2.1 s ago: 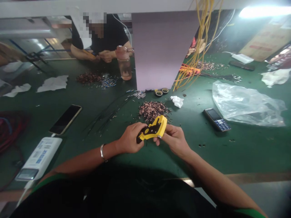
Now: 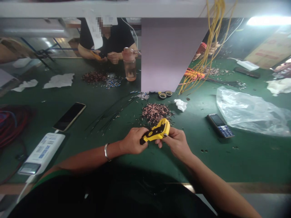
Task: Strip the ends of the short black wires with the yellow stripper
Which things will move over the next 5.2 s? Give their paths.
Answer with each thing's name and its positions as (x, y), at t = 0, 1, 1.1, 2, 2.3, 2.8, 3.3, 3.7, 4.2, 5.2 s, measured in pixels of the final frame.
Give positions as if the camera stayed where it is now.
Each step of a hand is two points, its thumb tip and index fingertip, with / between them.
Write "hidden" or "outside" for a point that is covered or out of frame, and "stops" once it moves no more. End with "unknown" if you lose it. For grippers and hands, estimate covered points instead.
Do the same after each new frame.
yellow and black wire stripper: (157, 131) (147, 121) (147, 121) (146, 121) (146, 123) (163, 127) (164, 127) stops
bunch of short black wires: (110, 111) (110, 111) (110, 111) (110, 111) (110, 111) (110, 111) (107, 116) stops
left hand: (145, 140)/(149, 135) (145, 138)/(152, 132) (146, 138)/(152, 132) (148, 141)/(152, 128) (151, 143)/(152, 125) (153, 143)/(158, 126) (128, 106)/(128, 101) (127, 106)/(128, 103) (124, 102)/(125, 102) (124, 105)/(125, 103)
right hand: (157, 135)/(158, 139) (159, 128)/(159, 131) (160, 127)/(159, 131) (158, 110)/(157, 111) (151, 136)/(152, 125) (156, 131)/(155, 129) (157, 129)/(156, 127) stops

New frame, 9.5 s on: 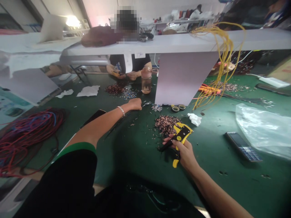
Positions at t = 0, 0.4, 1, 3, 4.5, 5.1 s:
left hand: (139, 110)/(139, 108) (138, 108)/(138, 108) (145, 111)/(145, 110) (154, 98)/(153, 97) (164, 112)/(162, 116) (154, 110)/(155, 113)
right hand: (172, 140)/(170, 137) (172, 139)/(171, 137) (173, 139)/(171, 137) (172, 140)/(169, 138) (170, 157)/(162, 143) (168, 156)/(165, 146)

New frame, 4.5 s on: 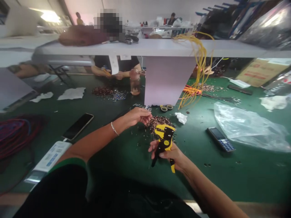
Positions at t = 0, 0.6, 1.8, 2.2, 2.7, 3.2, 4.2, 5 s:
yellow and black wire stripper: (166, 142) (167, 142) (168, 139) (172, 136) (176, 135) (177, 133) (177, 133) (183, 137)
left hand: (153, 113)/(151, 117) (144, 111)/(145, 115) (151, 126)/(150, 129) (149, 125)/(150, 128) (148, 123)/(149, 126) (148, 122)/(148, 125) (152, 129)/(152, 130) (160, 156)/(160, 130)
right hand: (160, 157)/(152, 144) (158, 156)/(155, 146) (161, 154)/(157, 146) (165, 150)/(161, 142) (167, 147)/(163, 139) (168, 145)/(165, 138) (167, 145)/(165, 137) (167, 142)/(166, 137)

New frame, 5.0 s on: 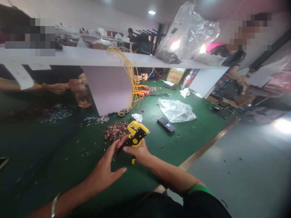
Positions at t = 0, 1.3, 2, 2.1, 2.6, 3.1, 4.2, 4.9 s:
yellow and black wire stripper: (135, 137) (108, 130) (105, 130) (102, 130) (98, 131) (90, 127) (102, 133) (103, 134)
left hand: (124, 166)/(118, 140) (102, 166)/(115, 145) (101, 159)/(111, 145) (102, 159)/(112, 144) (100, 159)/(110, 143) (91, 156)/(102, 140) (99, 156)/(111, 143) (103, 157)/(114, 142)
right hand: (122, 150)/(122, 144) (119, 154)/(113, 144) (119, 160)/(110, 144) (121, 159)/(110, 145) (124, 152)/(115, 144) (124, 142)/(119, 143) (132, 134)/(129, 135) (128, 142)/(125, 146)

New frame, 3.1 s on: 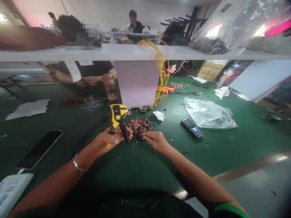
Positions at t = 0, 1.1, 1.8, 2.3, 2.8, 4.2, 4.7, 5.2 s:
yellow and black wire stripper: (118, 117) (127, 125) (128, 126) (123, 123) (121, 122) (131, 131) stops
left hand: (117, 143)/(127, 131) (123, 145)/(134, 135) (126, 147)/(136, 135) (127, 144)/(133, 135) (125, 143)/(131, 132) (132, 151)/(137, 140) (132, 150)/(137, 139) (131, 149)/(135, 140)
right hand: (144, 137)/(140, 136) (154, 131)/(150, 131) (149, 138)/(145, 141) (144, 143)/(142, 147) (149, 137)/(147, 139) (146, 139)/(144, 142) (145, 141)/(143, 142) (144, 141)/(143, 144)

